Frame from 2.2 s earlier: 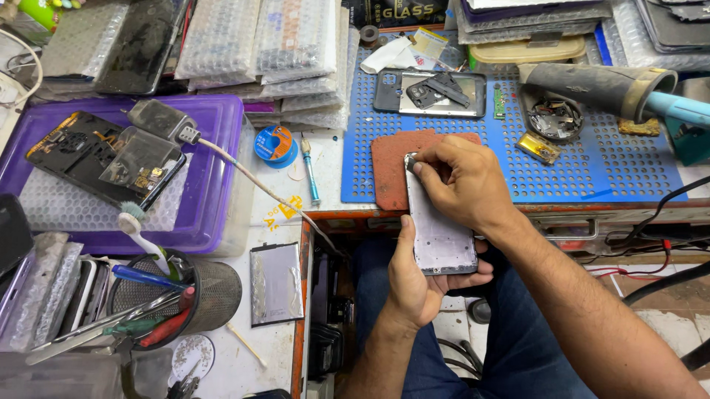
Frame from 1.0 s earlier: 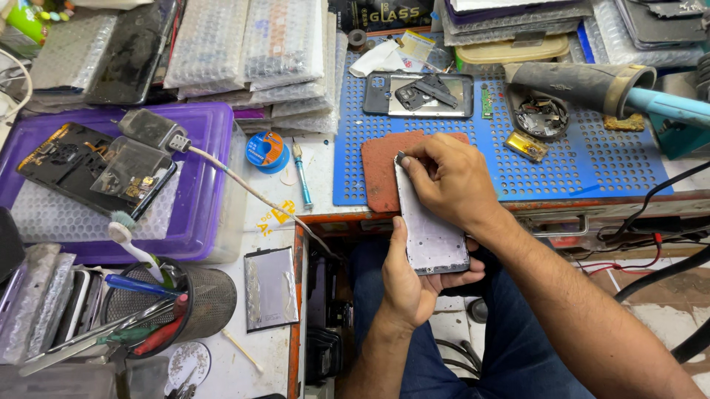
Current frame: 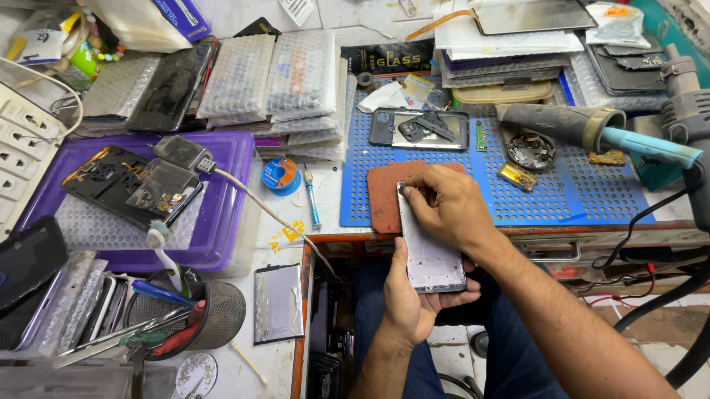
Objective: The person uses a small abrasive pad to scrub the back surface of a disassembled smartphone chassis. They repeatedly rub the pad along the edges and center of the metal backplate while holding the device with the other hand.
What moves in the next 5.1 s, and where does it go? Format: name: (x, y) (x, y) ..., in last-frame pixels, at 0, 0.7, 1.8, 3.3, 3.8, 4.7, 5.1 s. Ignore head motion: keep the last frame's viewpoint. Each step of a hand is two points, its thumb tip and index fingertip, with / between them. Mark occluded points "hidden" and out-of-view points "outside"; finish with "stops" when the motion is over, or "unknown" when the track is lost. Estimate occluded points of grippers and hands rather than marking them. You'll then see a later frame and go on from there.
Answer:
silver smartphone chassis: (430, 236) (438, 224) (461, 226) (490, 254) (477, 248) (430, 237) (430, 239)
left hand: (392, 241)/(454, 244) (395, 230)/(467, 230) (419, 177)/(410, 183) (459, 224)/(457, 183) (448, 212)/(421, 171) (431, 244)/(418, 237) (431, 245)/(420, 235)
right hand: (407, 189)/(411, 186) (463, 185)/(451, 177) (453, 203)/(460, 189) (499, 219)/(495, 192) (493, 206)/(479, 188) (410, 192)/(412, 183) (409, 196)/(411, 188)

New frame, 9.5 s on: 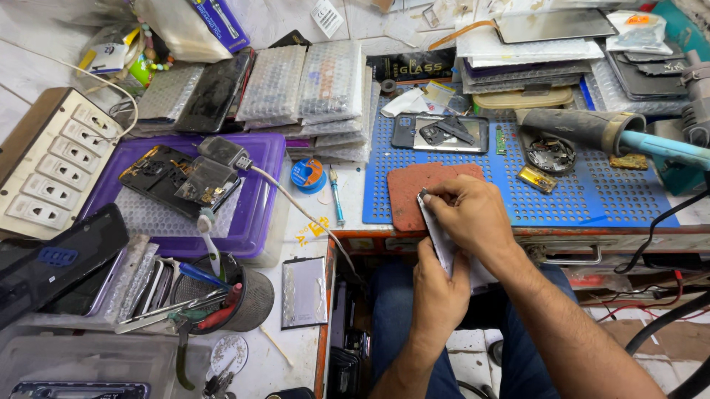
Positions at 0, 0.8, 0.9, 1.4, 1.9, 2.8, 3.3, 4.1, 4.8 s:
small dark abrasive pad: (424, 195) (422, 197) (426, 198) (427, 198) (427, 201) (435, 192) (428, 192) (426, 195) (429, 208)
left hand: (465, 249)/(446, 234) (466, 249)/(446, 233) (466, 247)/(446, 231) (469, 248)/(448, 233) (465, 251)/(446, 234) (433, 246)/(448, 237) (413, 240)/(469, 236) (415, 243)/(459, 233) (417, 242)/(457, 234)
right hand: (428, 197)/(432, 191) (429, 201)/(430, 193) (429, 201)/(431, 194) (431, 203)/(430, 195) (432, 207)/(428, 196) (442, 197)/(441, 185) (435, 197)/(433, 186) (431, 199)/(432, 188) (436, 210)/(435, 200)

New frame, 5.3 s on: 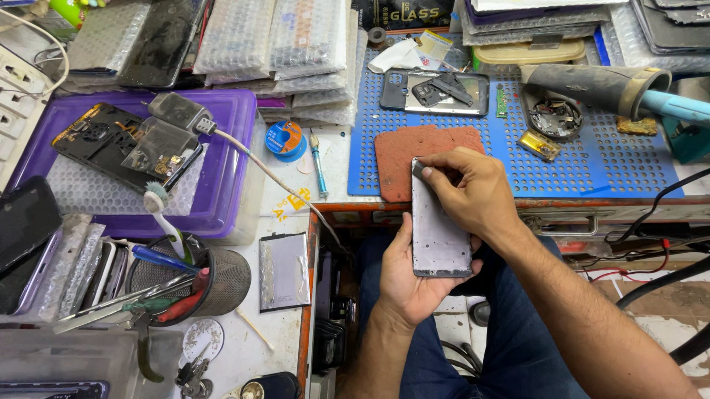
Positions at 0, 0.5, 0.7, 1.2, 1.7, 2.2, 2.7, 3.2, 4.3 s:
silver smartphone chassis: (442, 217) (440, 217) (439, 217) (439, 216) (439, 216) (440, 215) (439, 215) (437, 214) (452, 178)
small dark abrasive pad: (418, 170) (417, 181) (416, 173) (416, 175) (418, 187) (417, 177) (416, 180) (416, 190) (452, 142)
left hand: (402, 215)/(451, 207) (401, 216)/(447, 205) (401, 215)/(446, 205) (401, 215)/(444, 203) (401, 215)/(445, 204) (401, 214)/(447, 204) (400, 215)/(444, 203) (400, 214)/(445, 202) (489, 227)/(395, 164)
right hand: (425, 173)/(424, 162) (425, 180)/(423, 170) (424, 176)/(424, 164) (424, 179)/(423, 169) (424, 185)/(423, 175) (424, 183)/(423, 174) (422, 183)/(423, 173) (421, 189)/(422, 179) (461, 150)/(462, 133)

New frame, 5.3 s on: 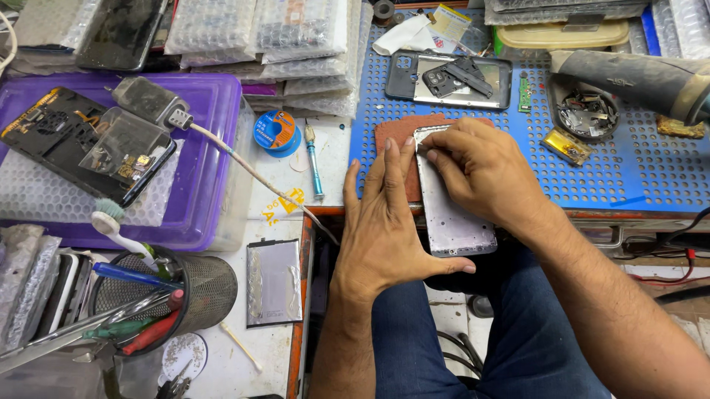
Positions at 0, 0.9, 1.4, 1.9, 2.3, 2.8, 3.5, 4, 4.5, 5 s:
small dark abrasive pad: (425, 151) (425, 158) (429, 158) (428, 168) (424, 160) (424, 161) (427, 163) (426, 154) (426, 164) (426, 158)
right hand: (431, 154)/(431, 143) (433, 160)/(429, 146) (436, 162)/(432, 152) (435, 169)/(434, 158) (433, 164)/(434, 154) (432, 166)/(432, 156) (435, 167)/(429, 155) (434, 159)/(432, 148) stops

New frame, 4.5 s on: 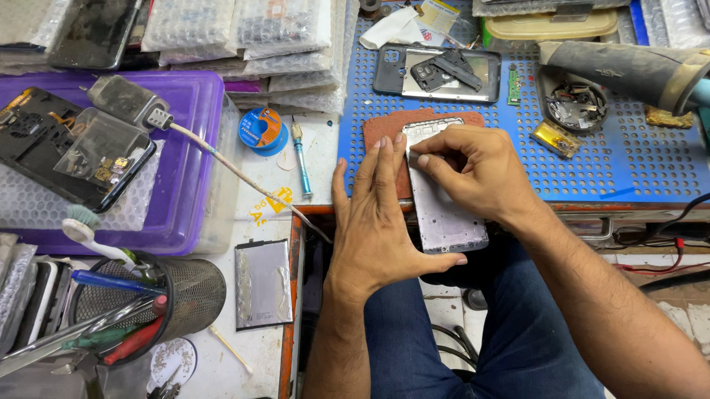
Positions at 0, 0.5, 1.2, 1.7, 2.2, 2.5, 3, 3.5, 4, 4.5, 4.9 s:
small dark abrasive pad: (415, 157) (414, 151) (419, 173) (421, 184) (419, 175) (418, 172) (420, 182) (417, 166) (416, 165) (421, 175) (420, 176)
right hand: (425, 159)/(420, 147) (422, 154)/(420, 142) (428, 173)/(424, 161) (428, 186)/(424, 173) (429, 180)/(427, 168) (427, 175)/(427, 163) (426, 182)/(424, 169) (425, 170)/(424, 160) (423, 167)/(422, 156) (427, 175)/(424, 164) (429, 178)/(429, 166)

